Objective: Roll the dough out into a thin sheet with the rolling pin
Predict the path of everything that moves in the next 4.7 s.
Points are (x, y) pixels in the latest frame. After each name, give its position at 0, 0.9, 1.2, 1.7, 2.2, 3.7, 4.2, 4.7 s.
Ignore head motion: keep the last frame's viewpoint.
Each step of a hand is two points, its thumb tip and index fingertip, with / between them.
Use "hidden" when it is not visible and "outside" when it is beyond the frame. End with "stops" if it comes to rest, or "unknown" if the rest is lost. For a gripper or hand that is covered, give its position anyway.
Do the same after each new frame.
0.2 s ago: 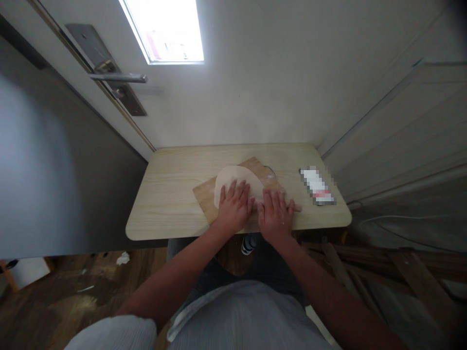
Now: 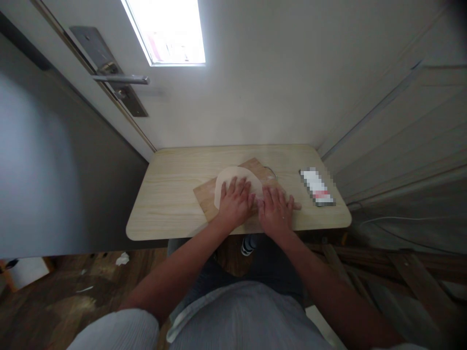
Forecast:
wooden rolling pin: (257, 204) (255, 186) (255, 183) (254, 181) (254, 184) (258, 207) (231, 194) (233, 191)
left hand: (253, 196)/(251, 184) (252, 172)/(253, 162) (251, 165)/(251, 159) (249, 160)/(249, 155) (251, 166)/(251, 160) (252, 214)/(252, 200) (215, 181)/(213, 174) (220, 178)/(218, 169)
right hand: (261, 201)/(264, 187) (258, 174)/(258, 164) (258, 167)/(258, 159) (258, 162)/(259, 156) (259, 165)/(261, 160) (271, 211)/(270, 203) (243, 200)/(244, 193) (245, 184)/(251, 173)

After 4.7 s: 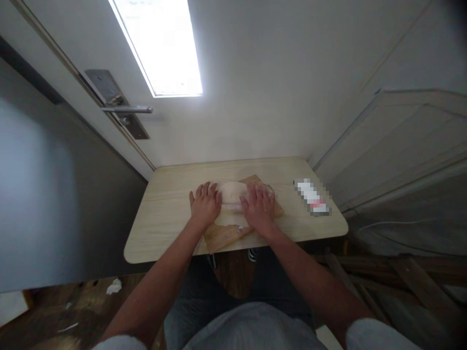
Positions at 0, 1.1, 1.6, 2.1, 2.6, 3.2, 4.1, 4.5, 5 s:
wooden rolling pin: (232, 206) (232, 207) (232, 202) (233, 214) (232, 206) (231, 200) (235, 217) (233, 206) (232, 199)
left hand: (219, 194)/(217, 185) (218, 192)/(213, 196) (219, 184)/(214, 194) (222, 205)/(215, 197) (220, 193)/(215, 185) (219, 185)/(217, 183) (225, 211)/(218, 197) (221, 194)/(216, 184) (221, 183)/(217, 178)
right hand: (243, 198)/(248, 187) (239, 191)/(244, 183) (236, 183)/(242, 174) (242, 203)/(247, 189) (237, 190)/(242, 179) (234, 181)/(240, 172) (242, 211)/(249, 196) (238, 194)/(244, 183) (233, 184)/(240, 173)

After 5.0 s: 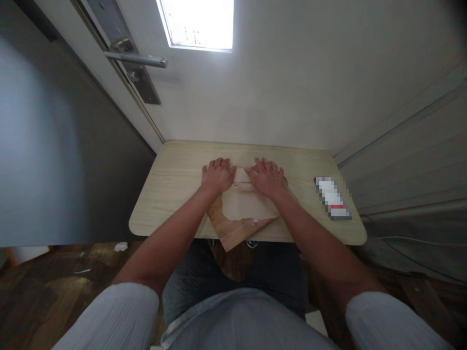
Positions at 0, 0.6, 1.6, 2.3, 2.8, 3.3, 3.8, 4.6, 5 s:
wooden rolling pin: (244, 186) (244, 193) (261, 202) (265, 197) (258, 189) (260, 201) (260, 202) (260, 204) (258, 199)
flat sheet of dough: (244, 197) (243, 198) (252, 194) (255, 196) (253, 197) (249, 204) (248, 207) (244, 209) (245, 210)
left hand: (235, 167)/(230, 161) (236, 180)/(231, 170) (245, 210)/(243, 204) (259, 194)/(254, 176) (253, 182)/(246, 168) (252, 191)/(243, 170) (248, 193)/(244, 189) (251, 192)/(250, 176) (253, 182)/(249, 170)
right hand: (247, 170)/(257, 159) (249, 183)/(259, 169) (289, 205)/(287, 196) (280, 181)/(286, 169) (271, 169)/(274, 161) (277, 196)/(285, 198) (279, 191)/(284, 196) (274, 186)/(278, 178) (271, 178)/(274, 172)

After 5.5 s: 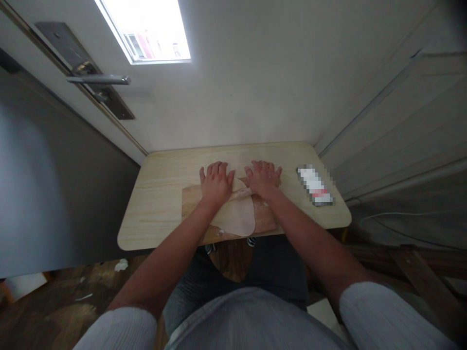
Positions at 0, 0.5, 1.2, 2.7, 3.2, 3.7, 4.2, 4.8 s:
wooden rolling pin: (240, 193) (249, 206) (235, 202) (237, 193) (236, 207) (236, 196) (236, 190) (236, 194)
left hand: (233, 172)/(228, 165) (242, 203)/(237, 191) (223, 205)/(223, 195) (226, 176)/(224, 167) (228, 196)/(223, 180) (229, 180)/(224, 168) (230, 169)/(225, 161) (229, 179)/(224, 167)
right hand: (248, 168)/(253, 163) (259, 193)/(264, 183) (249, 192)/(256, 185) (244, 180)/(250, 170) (245, 202)/(251, 188) (245, 186)/(250, 174) (243, 175)/(248, 164) (244, 185)/(249, 173)

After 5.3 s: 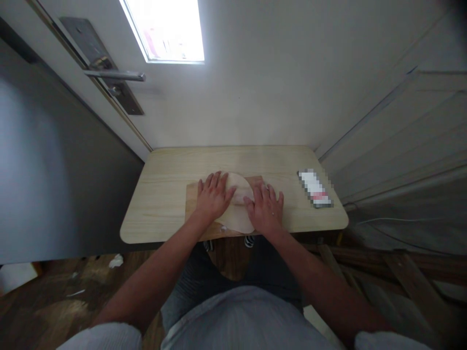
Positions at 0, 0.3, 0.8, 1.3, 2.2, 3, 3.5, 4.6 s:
wooden rolling pin: (239, 201) (238, 195) (239, 190) (240, 189) (238, 209) (239, 188) (238, 195) (221, 202)
left hand: (234, 189)/(227, 174) (233, 180)/(228, 168) (235, 172)/(230, 164) (233, 171)/(230, 164) (231, 207)/(225, 187) (235, 171)/(231, 159) (233, 179)/(226, 167) (207, 196)/(203, 186)
right hand: (247, 198)/(253, 185) (247, 189)/(252, 177) (246, 180)/(252, 169) (246, 178)/(252, 166) (244, 222)/(253, 201) (245, 180)/(252, 168) (243, 194)/(250, 180) (231, 202)/(236, 189)

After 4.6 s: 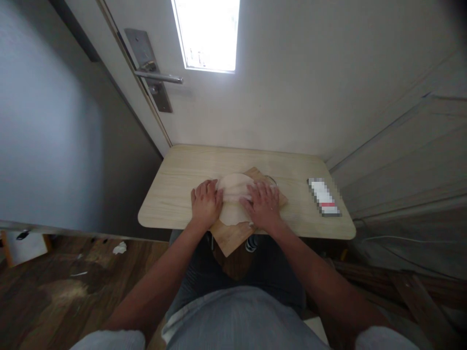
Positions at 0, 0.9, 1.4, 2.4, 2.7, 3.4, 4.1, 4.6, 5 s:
wooden rolling pin: (233, 198) (233, 187) (235, 201) (234, 193) (235, 196) (234, 198) (231, 190) (233, 200) (277, 178)
left hand: (222, 191)/(217, 182) (223, 175)/(220, 167) (225, 200)/(217, 185) (226, 183)/(221, 172) (226, 195)/(218, 183) (225, 197)/(216, 185) (223, 180)/(221, 172) (225, 185)/(226, 185) (225, 179)/(221, 183)
right hand: (243, 199)/(248, 188) (241, 176)/(248, 166) (245, 204)/(256, 187) (245, 185)/(252, 173) (246, 199)/(254, 184) (244, 195)/(251, 183) (235, 176)/(243, 164) (244, 205)/(244, 198) (281, 183)/(284, 182)

